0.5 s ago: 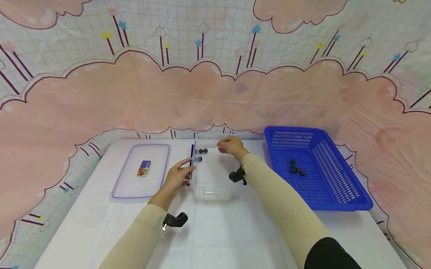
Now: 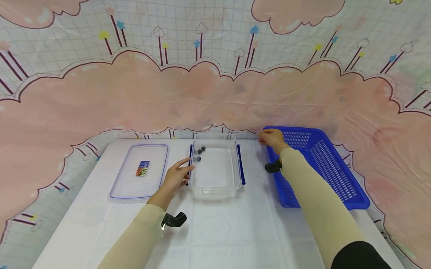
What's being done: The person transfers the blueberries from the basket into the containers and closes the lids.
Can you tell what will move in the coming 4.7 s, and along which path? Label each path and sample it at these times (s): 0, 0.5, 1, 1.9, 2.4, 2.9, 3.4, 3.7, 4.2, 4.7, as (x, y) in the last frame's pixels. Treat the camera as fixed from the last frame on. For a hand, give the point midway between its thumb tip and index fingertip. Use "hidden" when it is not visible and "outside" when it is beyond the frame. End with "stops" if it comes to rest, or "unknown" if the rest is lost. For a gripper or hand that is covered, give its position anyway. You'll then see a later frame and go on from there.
dark blueberry: (291, 161) (291, 161) (291, 161) (289, 161) (288, 158) (281, 152) (277, 150) (275, 149) (273, 149) (271, 150)
right hand: (254, 134) (287, 142) (288, 155) (284, 161) (285, 157) (278, 152) (272, 148) (271, 148) (271, 148) (266, 149)

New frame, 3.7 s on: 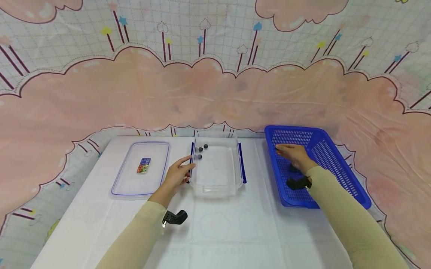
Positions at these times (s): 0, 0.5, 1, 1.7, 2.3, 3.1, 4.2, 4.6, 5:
dark blueberry: (276, 146) (274, 147) (272, 148) (264, 146) (257, 146) (240, 142) (225, 143) (222, 141) (219, 144)
right hand: (272, 146) (272, 146) (267, 147) (261, 145) (254, 145) (236, 142) (222, 141) (218, 141) (214, 143)

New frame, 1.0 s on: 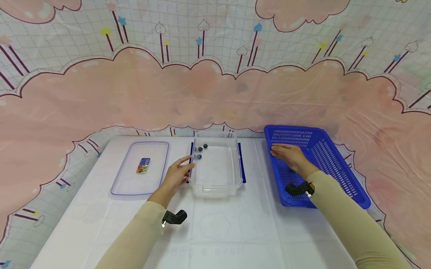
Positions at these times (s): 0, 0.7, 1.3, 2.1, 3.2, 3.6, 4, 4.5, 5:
dark blueberry: (271, 148) (263, 146) (257, 146) (239, 142) (225, 142) (221, 141) (218, 144) (215, 147) (213, 150)
right hand: (267, 146) (260, 145) (254, 145) (236, 142) (221, 141) (217, 141) (214, 143) (211, 147) (209, 150)

